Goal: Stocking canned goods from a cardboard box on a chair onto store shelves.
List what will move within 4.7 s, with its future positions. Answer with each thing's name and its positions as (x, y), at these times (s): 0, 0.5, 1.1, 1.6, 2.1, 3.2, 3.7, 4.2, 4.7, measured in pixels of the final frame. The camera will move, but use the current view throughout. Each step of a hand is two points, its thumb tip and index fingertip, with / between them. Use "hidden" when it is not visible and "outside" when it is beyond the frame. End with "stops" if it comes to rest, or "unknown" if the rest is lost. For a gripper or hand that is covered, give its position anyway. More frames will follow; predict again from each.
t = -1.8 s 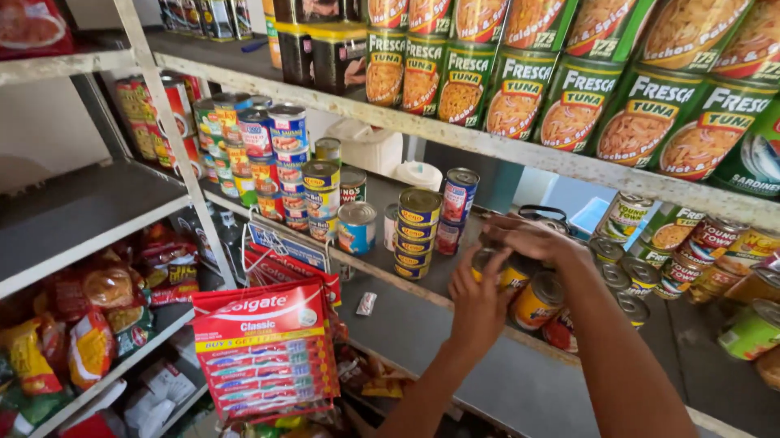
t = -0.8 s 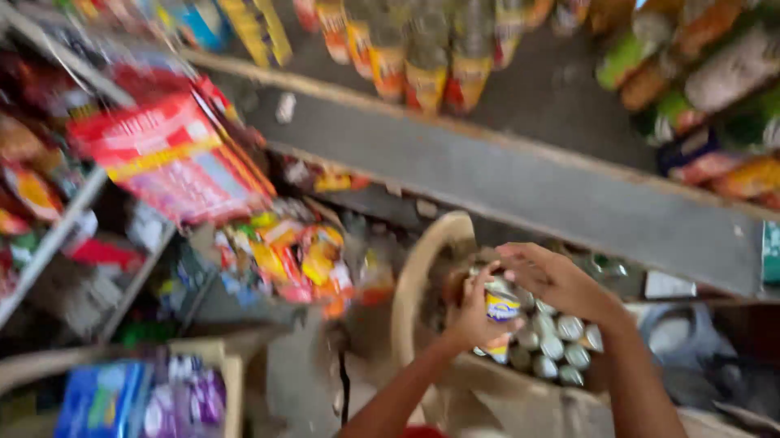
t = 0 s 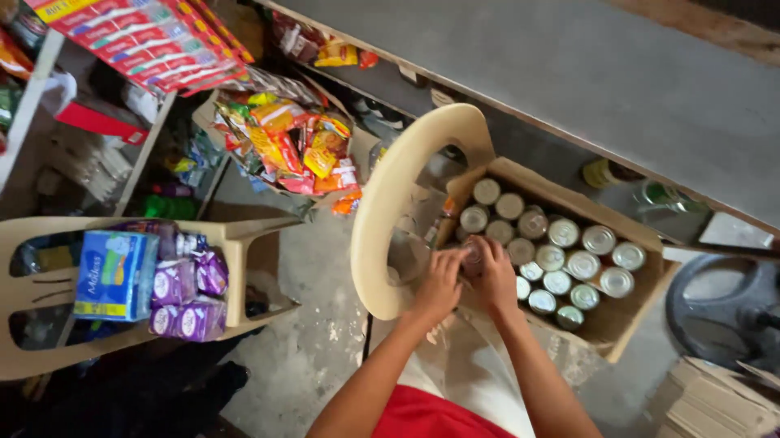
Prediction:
yellow Argentina can: (473, 257) (464, 243) hidden hidden hidden (464, 254) stops
yellow and red Argentina can: outside outside outside outside outside (489, 296) (463, 277) (448, 263) (444, 265)
left hand: (460, 283)/(465, 251) (455, 285)/(454, 251) (464, 254)/(463, 215) (377, 27)/outside (345, 41)/outside (458, 290)/(459, 267) (454, 291)/(458, 264) (454, 288)/(453, 264) (451, 292)/(444, 261)
right hand: (464, 268)/(475, 237) (469, 260)/(470, 237) (463, 262)/(463, 232) (388, 38)/outside outside (482, 308)/(507, 289) (466, 278)/(477, 274) (461, 270)/(469, 253) (464, 278)/(473, 250)

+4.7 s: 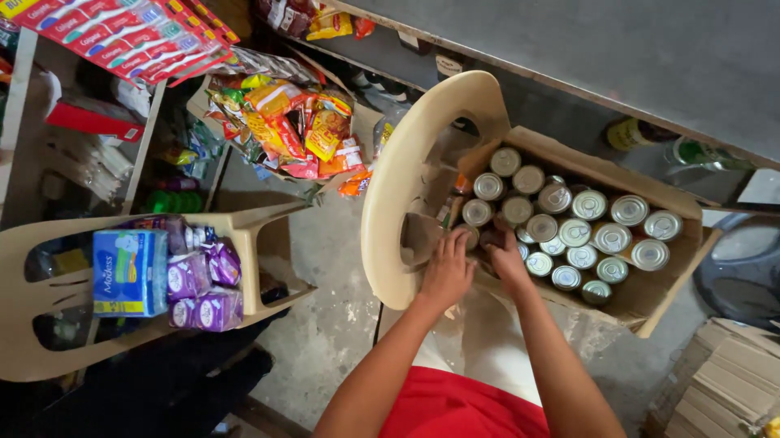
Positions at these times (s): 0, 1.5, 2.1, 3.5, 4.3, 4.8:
yellow and red Argentina can: (464, 237) hidden hidden hidden (453, 249) (453, 249)
yellow and red Argentina can: hidden outside (516, 210) (500, 233) (504, 232) (501, 239)
left hand: (474, 264)/(465, 231) (423, 13)/outside (482, 233)/(494, 200) (489, 271)/(501, 234) (488, 265)/(494, 232) (489, 267)/(490, 235)
right hand: (486, 249)/(494, 219) outside (518, 223)/(555, 192) (527, 248)/(531, 232) (507, 232)/(516, 218) (504, 247)/(517, 229)

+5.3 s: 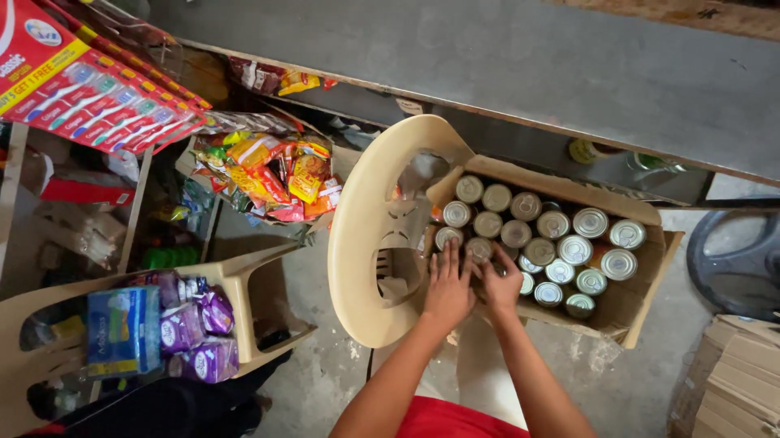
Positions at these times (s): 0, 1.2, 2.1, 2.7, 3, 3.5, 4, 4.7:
orange Argentina can: outside outside outside outside outside outside outside (493, 279)
left hand: (470, 287)/(465, 248) (495, 278)/(515, 243) (520, 286)/(546, 257) (503, 266)/(513, 228) (410, 193)/(402, 138) (255, 66)/outside outside (461, 253)/(469, 254)
right hand: (486, 259)/(494, 243) (527, 266)/(522, 253) (556, 288)/(564, 257) (556, 266)/(578, 248) (461, 179)/(464, 165) outside (225, 4)/outside (489, 306)/(503, 268)

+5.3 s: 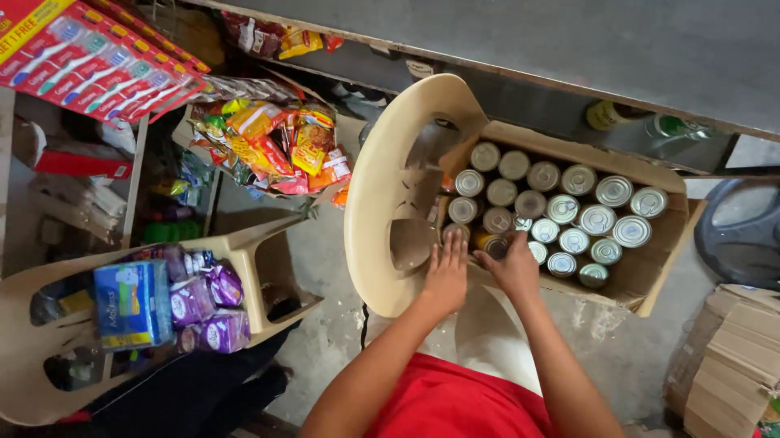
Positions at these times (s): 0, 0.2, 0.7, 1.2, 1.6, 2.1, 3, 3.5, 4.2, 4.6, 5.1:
orange Argentina can: (492, 246) (483, 251) (487, 254) (481, 250) (476, 256) hidden hidden hidden hidden hidden hidden
left hand: (459, 282)/(461, 241) (459, 286)/(462, 241) (454, 286)/(462, 244) (452, 294)/(461, 247) (473, 270)/(466, 225) outside outside outside outside outside outside
right hand: (477, 254)/(510, 235) (488, 253)/(504, 242) (505, 253)/(508, 253) (496, 251)/(500, 249) (501, 242)/(504, 237) outside outside outside outside outside outside

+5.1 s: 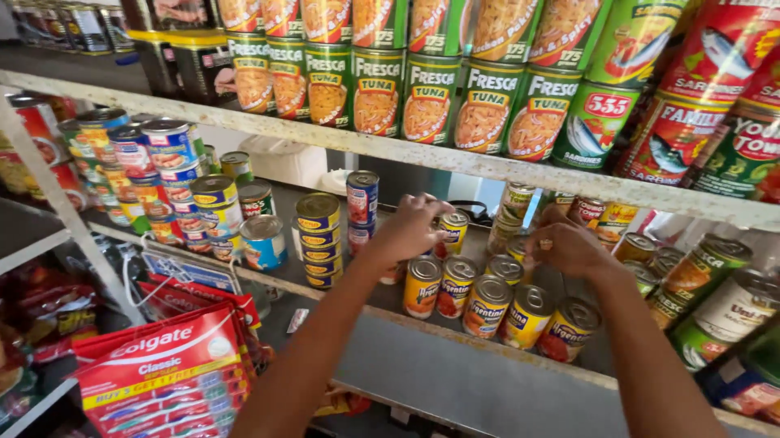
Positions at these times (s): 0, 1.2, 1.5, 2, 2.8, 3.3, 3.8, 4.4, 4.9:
yellow-orange Argentina can: (450, 234) (413, 242) (427, 245) (460, 266) outside outside outside hidden hidden
yellow and red Argentina can: (568, 330) (568, 330) (568, 330) (568, 330) (568, 330) (568, 330) (568, 330) (568, 330) (586, 340)
orange Argentina can: (391, 270) (379, 292) (381, 285) (385, 273) stops
left hand: (443, 241)/(449, 211) (418, 297)/(416, 238) (426, 294)/(423, 263) (485, 304)/(457, 229) outside outside outside (599, 431)/(591, 375) (551, 418)/(563, 368)
right hand: (535, 254)/(532, 259) (434, 237)/(433, 228) (443, 252)/(442, 243) (507, 294)/(483, 263) outside outside outside (615, 404)/(628, 363) (574, 350)/(614, 336)

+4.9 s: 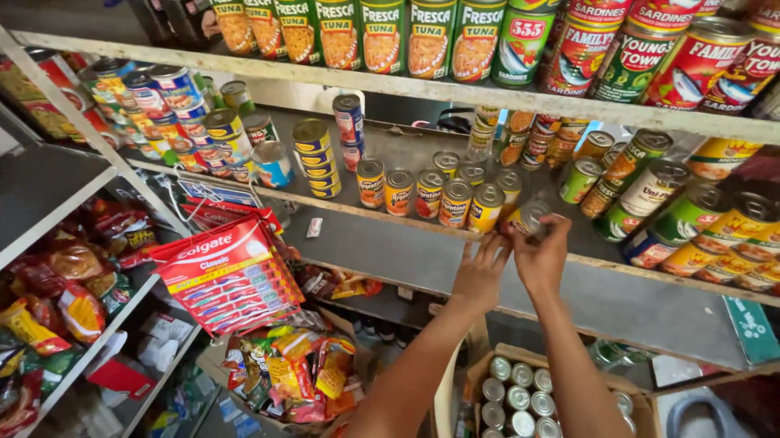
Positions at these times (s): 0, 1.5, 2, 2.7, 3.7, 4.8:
yellow and red Argentina can: (526, 220) outside outside hidden hidden hidden
yellow Argentina can: (485, 208) (485, 208) (485, 208) (471, 201) (511, 325) (571, 420)
left hand: (495, 278)/(505, 242) outside outside/(523, 428) (451, 258)/(465, 227) (487, 312)/(502, 316) outside/(545, 415)
right hand: (510, 228)/(541, 214) outside/(548, 423) outside/(560, 420) (473, 225)/(484, 205) (531, 337)/(545, 330) (567, 429)/(575, 400)

